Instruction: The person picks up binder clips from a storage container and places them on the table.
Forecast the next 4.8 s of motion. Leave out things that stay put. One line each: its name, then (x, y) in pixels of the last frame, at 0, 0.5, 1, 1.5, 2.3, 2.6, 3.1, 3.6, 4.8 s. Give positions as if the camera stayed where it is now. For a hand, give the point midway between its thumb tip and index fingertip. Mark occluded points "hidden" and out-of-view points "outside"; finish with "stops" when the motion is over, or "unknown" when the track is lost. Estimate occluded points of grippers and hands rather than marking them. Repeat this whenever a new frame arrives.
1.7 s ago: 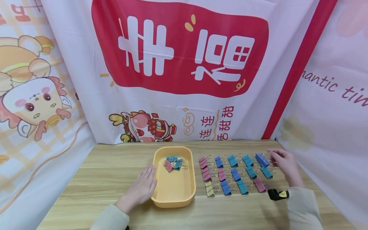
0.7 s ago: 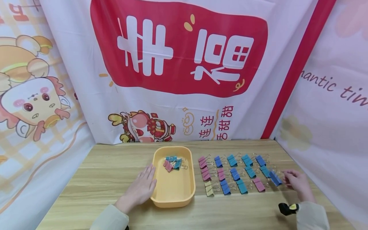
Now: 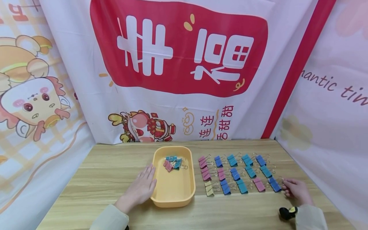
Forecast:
right hand: (279, 183) (278, 184) (284, 170) (262, 142) (199, 132) (186, 134) (173, 143) (167, 154) (168, 161)

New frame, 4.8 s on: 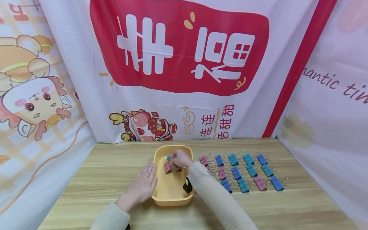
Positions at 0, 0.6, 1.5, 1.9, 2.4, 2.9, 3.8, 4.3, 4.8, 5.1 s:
pink binder clip: (168, 167) (170, 161) (189, 168) (199, 174) (208, 187) (212, 199) (214, 206) stops
right hand: (169, 160) (173, 156) (195, 162) (204, 168) (213, 181) (216, 193) (217, 198) (217, 188) (209, 165) (197, 159)

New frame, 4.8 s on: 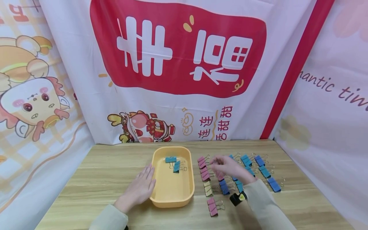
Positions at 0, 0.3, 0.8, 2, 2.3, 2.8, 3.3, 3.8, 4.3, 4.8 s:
teal binder clip: (177, 166) (177, 166) (177, 166) (175, 170) (175, 170) (175, 172) (176, 174) (179, 169) (187, 164) (197, 170)
right hand: (207, 166) (196, 160) (180, 160) (177, 170) (177, 170) (177, 170) (177, 168) (183, 162) (194, 159) (203, 165)

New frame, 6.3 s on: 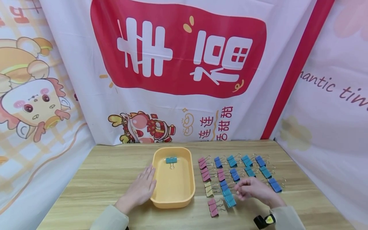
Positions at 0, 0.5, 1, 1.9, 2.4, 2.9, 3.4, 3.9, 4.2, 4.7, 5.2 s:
teal binder clip: (171, 160) (171, 160) (171, 160) (171, 160) (171, 160) (171, 160) (171, 160) (168, 160) (168, 160) (166, 166) (165, 158)
right hand: (233, 190) (233, 196) (234, 190) (215, 152) (189, 143) (172, 149) (166, 155) (165, 158) (166, 161) (165, 162) (169, 157)

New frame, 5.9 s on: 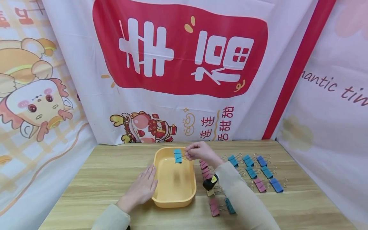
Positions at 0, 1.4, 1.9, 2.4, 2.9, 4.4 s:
teal binder clip: (178, 156) (204, 161) (215, 162) (233, 168) (244, 185) (250, 204)
right hand: (184, 152) (210, 155) (221, 156) (239, 163) (250, 178) (255, 192)

